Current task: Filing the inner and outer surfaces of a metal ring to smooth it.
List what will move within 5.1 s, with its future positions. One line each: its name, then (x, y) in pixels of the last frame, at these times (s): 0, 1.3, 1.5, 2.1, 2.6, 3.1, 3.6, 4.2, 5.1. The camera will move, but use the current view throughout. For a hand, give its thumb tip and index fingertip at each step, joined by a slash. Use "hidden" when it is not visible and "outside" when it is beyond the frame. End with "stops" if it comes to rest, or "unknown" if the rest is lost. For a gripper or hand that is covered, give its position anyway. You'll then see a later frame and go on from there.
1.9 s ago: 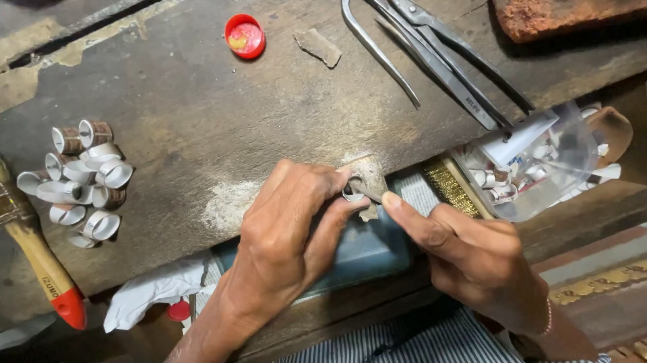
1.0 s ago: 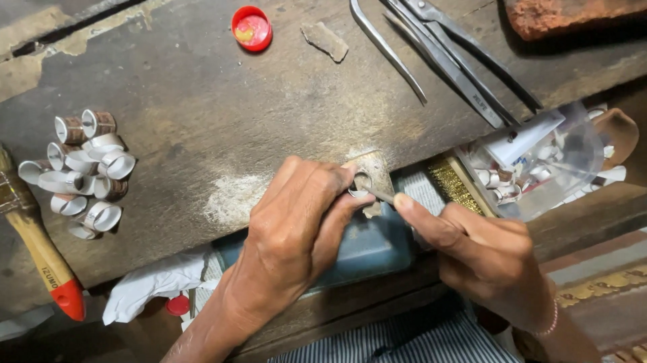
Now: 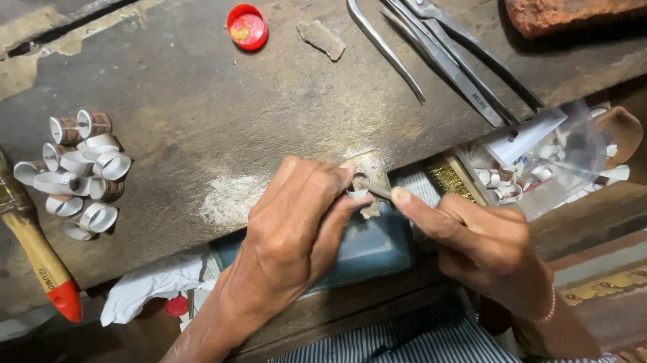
metal ring: (358, 186) (359, 189) (357, 189) (361, 189) (359, 191) (358, 192) (357, 207) (360, 253) (354, 241)
needle file with red handle: (382, 193) (381, 188) (385, 197) (379, 193) (380, 191) (380, 189) (435, 204) (389, 252) (396, 240)
left hand: (363, 198)/(355, 180) (364, 199)/(355, 184) (363, 200)/(352, 188) (364, 202)/(354, 186) (363, 203)/(355, 184) (361, 203)/(354, 185) (367, 224)/(348, 198) (341, 269)/(361, 232) (356, 265)/(359, 225)
right hand: (439, 229)/(405, 200) (439, 220)/(404, 193) (439, 233)/(408, 204) (433, 228)/(403, 201) (431, 231)/(405, 199) (429, 221)/(404, 194) (437, 242)/(446, 197) (373, 264)/(377, 247) (390, 244)/(378, 229)

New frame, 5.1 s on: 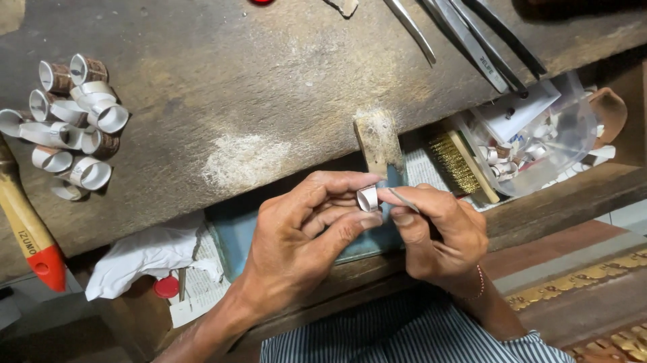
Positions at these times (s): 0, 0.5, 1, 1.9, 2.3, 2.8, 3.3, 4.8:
metal ring: (368, 199) (369, 200) (370, 201) (383, 204) (383, 204) (379, 203) (374, 208) (396, 208)
needle file with red handle: (406, 202) (418, 191) (408, 196) (398, 189) (395, 187) (399, 196) (399, 190) (423, 175)
left hand: (370, 222)/(372, 183) (368, 220)/(376, 181) (366, 217)/(377, 183) (383, 229)/(368, 204) (386, 226)/(376, 192) (384, 226)/(367, 192) (394, 229)/(372, 218) (395, 227)/(392, 214)
right hand: (400, 206)/(388, 193) (412, 201)/(400, 185) (404, 203)/(395, 188) (396, 198)/(394, 183) (397, 197)/(398, 185) (403, 208)/(396, 191) (402, 199)/(394, 184) (425, 191)/(411, 176)

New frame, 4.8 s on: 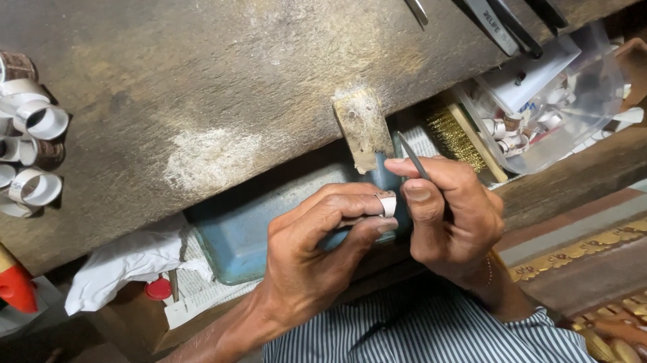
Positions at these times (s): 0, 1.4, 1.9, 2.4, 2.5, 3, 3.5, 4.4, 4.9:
metal ring: (386, 204) (375, 200) (376, 203) (378, 209) (379, 210) (378, 206) (376, 208) (376, 205) (367, 202)
needle file with red handle: (417, 162) (401, 172) (418, 173) (428, 171) (426, 173) (414, 174) (404, 176) (401, 178) (401, 185)
left hand: (385, 225)/(382, 211) (384, 221)/(374, 213) (377, 224)/(360, 180) (378, 227)/(360, 184) (381, 228)/(361, 185) (377, 227)/(363, 185) (376, 228)/(363, 188) (383, 231)/(369, 189) (363, 216)/(364, 186)
right hand: (420, 182)/(403, 163) (403, 187)/(390, 168) (416, 188)/(404, 166) (425, 189)/(411, 169) (425, 191)/(411, 168) (415, 189)/(401, 170) (407, 191)/(393, 170) (405, 194)/(391, 174) (403, 200)/(391, 178)

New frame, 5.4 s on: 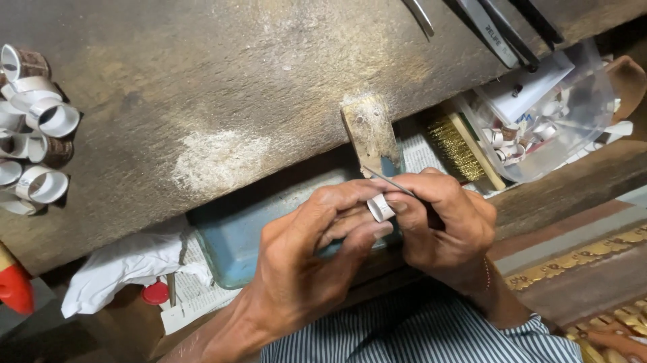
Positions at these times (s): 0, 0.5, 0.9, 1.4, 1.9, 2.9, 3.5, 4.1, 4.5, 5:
metal ring: (380, 208) (374, 201) (373, 201) (375, 205) (379, 206) (376, 203) (371, 197) (365, 200) stops
needle file with red handle: (396, 186) (390, 182) (387, 182) (387, 189) (381, 187) (382, 186) (382, 188) (378, 192) (376, 194) (376, 201)
left hand: (375, 231)/(375, 190) (379, 226)/(373, 190) (377, 224)/(371, 189) (375, 219)/(366, 210) (381, 225)/(375, 213) (376, 222)/(370, 209) (367, 219)/(363, 203) (360, 208)/(361, 204) (352, 200)/(357, 196) (348, 197)/(365, 195)
right hand: (399, 196)/(396, 181) (395, 196)/(392, 182) (393, 197)/(391, 183) (397, 202)/(393, 184) (395, 202)/(389, 181) (397, 200)/(391, 180) (394, 204)/(392, 185) (390, 206)/(386, 186) (386, 208)/(384, 185) (383, 215)/(387, 191)

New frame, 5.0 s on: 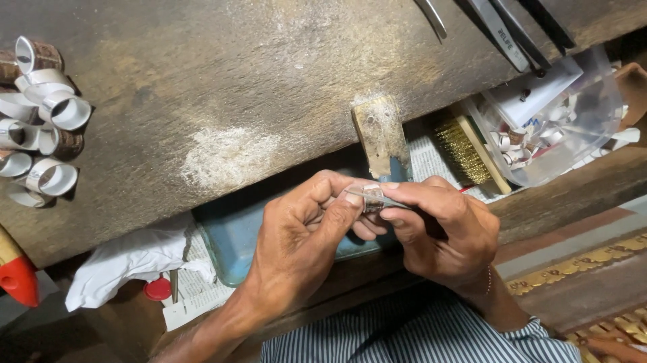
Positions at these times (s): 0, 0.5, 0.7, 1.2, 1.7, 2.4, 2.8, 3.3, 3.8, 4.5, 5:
metal ring: (371, 199) (372, 197) (370, 198) (373, 203) (376, 204) (376, 199) (385, 213) (382, 214) (373, 209) hidden hidden
needle file with red handle: (384, 201) (384, 198) (381, 199) (380, 190) (413, 167) (394, 187) (389, 202) (391, 207) (379, 209) (375, 201) (359, 203)
left hand: (357, 197)/(373, 195) (357, 194)/(368, 188) (358, 197)/(365, 178) (381, 227)/(369, 192) (382, 231)/(375, 196) (382, 224)/(375, 189) (387, 235)/(384, 210) (390, 236)/(385, 221) (386, 231)/(384, 195) (41, 137)/outside (114, 154)/outside
right hand: (391, 216)/(395, 191) (391, 214)/(392, 189) (390, 215)/(390, 189) (397, 208)/(392, 186) (430, 195)/(433, 176) (405, 207)/(403, 182) (404, 218)/(396, 188) (408, 228)/(393, 193) (398, 222)/(387, 194) (381, 227)/(372, 204) (368, 230)/(356, 210)

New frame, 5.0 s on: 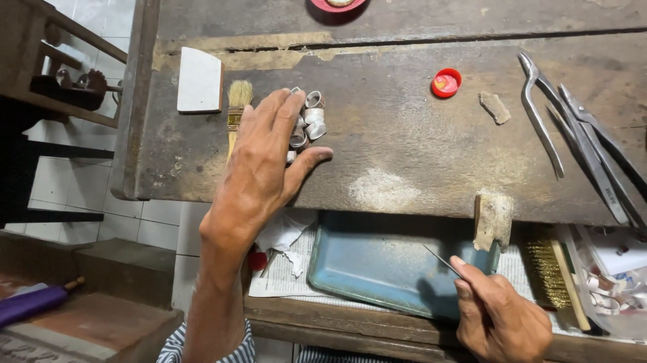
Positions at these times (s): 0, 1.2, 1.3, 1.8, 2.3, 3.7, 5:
needle file with red handle: (449, 265) (499, 183) (503, 161) (518, 171) stops
left hand: (331, 155)/(304, 94) (351, 126)/(325, 94) (357, 142)/(339, 109) (407, 187)/(410, 169) (404, 196)/(423, 192) (415, 295)/(434, 267) (398, 273)/(415, 269)
right hand: (460, 281)/(458, 260) (556, 189)/(540, 175) (543, 174)/(528, 161) outside (625, 296)/(638, 283) (540, 295)/(509, 268) (535, 293)/(511, 266)

